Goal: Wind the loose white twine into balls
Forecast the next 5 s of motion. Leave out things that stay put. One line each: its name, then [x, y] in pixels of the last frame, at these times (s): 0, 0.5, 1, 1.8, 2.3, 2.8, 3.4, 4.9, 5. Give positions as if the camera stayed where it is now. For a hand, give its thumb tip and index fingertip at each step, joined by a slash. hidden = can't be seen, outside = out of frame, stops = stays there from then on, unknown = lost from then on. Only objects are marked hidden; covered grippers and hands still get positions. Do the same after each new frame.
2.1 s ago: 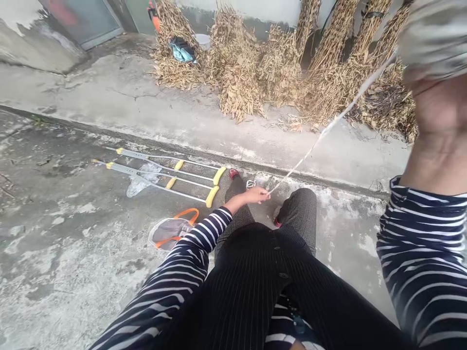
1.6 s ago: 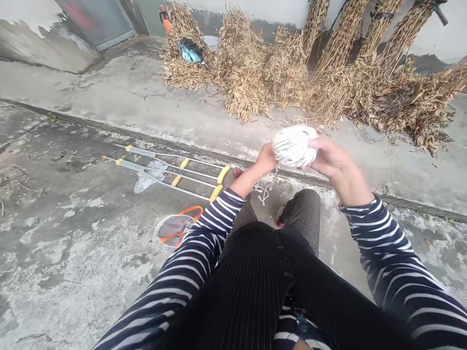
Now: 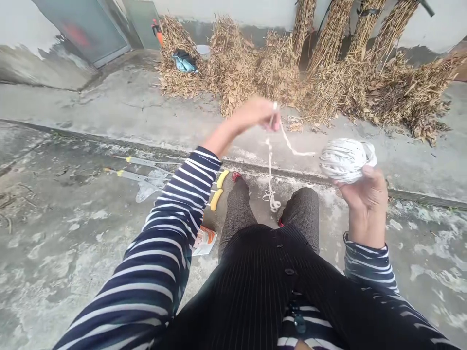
white twine ball: [346, 159] [304, 172] [305, 175] [319, 133] [283, 154] [303, 143] [277, 193] [427, 96] [412, 102]
left hand: [274, 113]/[275, 124] [296, 173]/[301, 161] [296, 174]/[298, 174] [273, 203]/[271, 209] [286, 156]/[286, 148] [284, 192]/[281, 199] [271, 143]/[270, 150] [277, 64]/[299, 77] [280, 47]/[306, 54]
right hand: [358, 166]/[355, 142] [313, 173]/[306, 160] [315, 175]/[308, 162] [316, 136]/[330, 120] [289, 155]/[286, 137] [292, 155]/[303, 137] [287, 197]/[278, 179] outside/[416, 102] unknown

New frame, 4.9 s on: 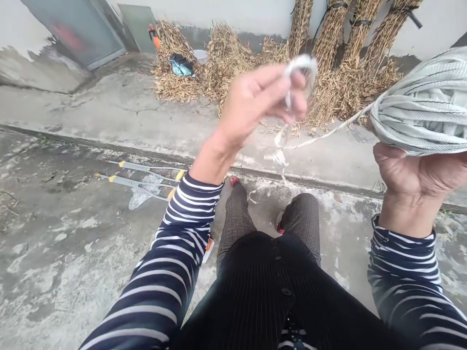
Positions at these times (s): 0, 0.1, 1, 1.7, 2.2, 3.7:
white twine ball: [425, 107] [410, 112] [310, 150] [291, 178] [282, 192] hidden
left hand: [278, 75]/[299, 87] [281, 60]/[308, 67] [290, 173]/[290, 180] [269, 203]/[267, 213] [268, 148]/[268, 157] [264, 194]/[260, 195]

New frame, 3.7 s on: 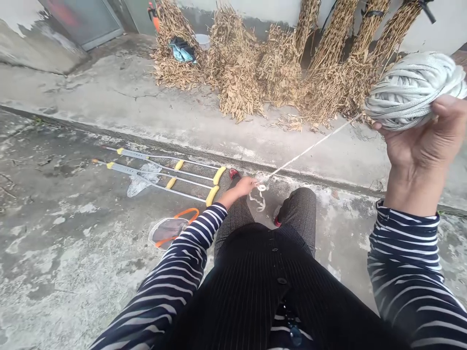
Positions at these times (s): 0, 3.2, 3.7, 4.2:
white twine ball: hidden hidden [290, 126] [304, 127]

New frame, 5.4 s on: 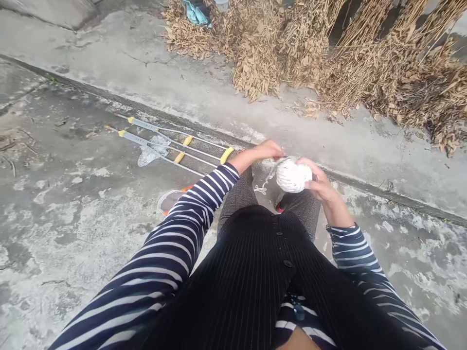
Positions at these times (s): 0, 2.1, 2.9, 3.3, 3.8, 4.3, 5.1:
white twine ball: [293, 176] outside outside [403, 31] [340, 78] [361, 81] [287, 166]
left hand: [286, 155]/[280, 159] [287, 142]/[291, 127] [282, 170]/[283, 176] [273, 160]/[276, 156] [314, 120]/[315, 132] [288, 181]/[284, 187] [283, 122]/[288, 135]

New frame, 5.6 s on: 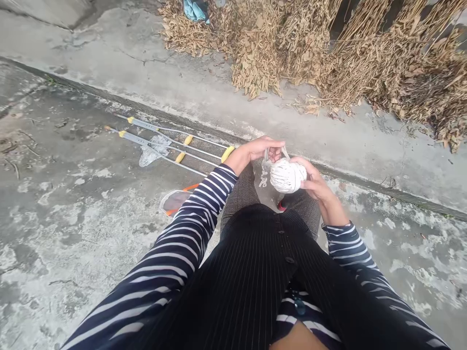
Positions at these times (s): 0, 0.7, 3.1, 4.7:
white twine ball: [287, 176] [312, 158] hidden [306, 158]
left hand: [286, 144]/[277, 155] [305, 156]/[305, 157] [291, 132]/[290, 148] [293, 155]/[293, 156]
right hand: [297, 185]/[290, 164] [325, 160]/[316, 141] unknown

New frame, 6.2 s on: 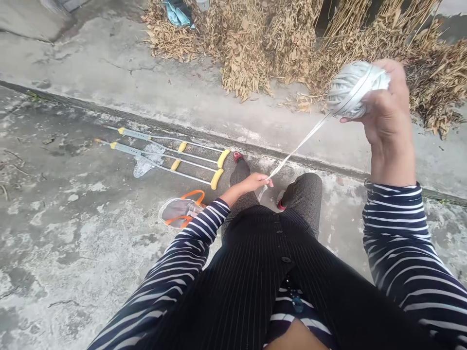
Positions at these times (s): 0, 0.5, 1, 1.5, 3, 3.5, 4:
white twine ball: [355, 89] [339, 88] [329, 106] [289, 166] [278, 192] [281, 183] [292, 178]
left hand: [273, 183]/[272, 187] [279, 148]/[279, 132] [294, 178]/[291, 186] [278, 126]/[282, 135] [272, 130]/[273, 126] [281, 178]/[285, 174] [277, 161]/[277, 168]
right hand: [358, 100]/[374, 68] [345, 111]/[357, 54] [319, 122]/[330, 93] [287, 175]/[286, 159] [286, 203]/[280, 173] [290, 191]/[282, 162] [302, 187]/[294, 160]

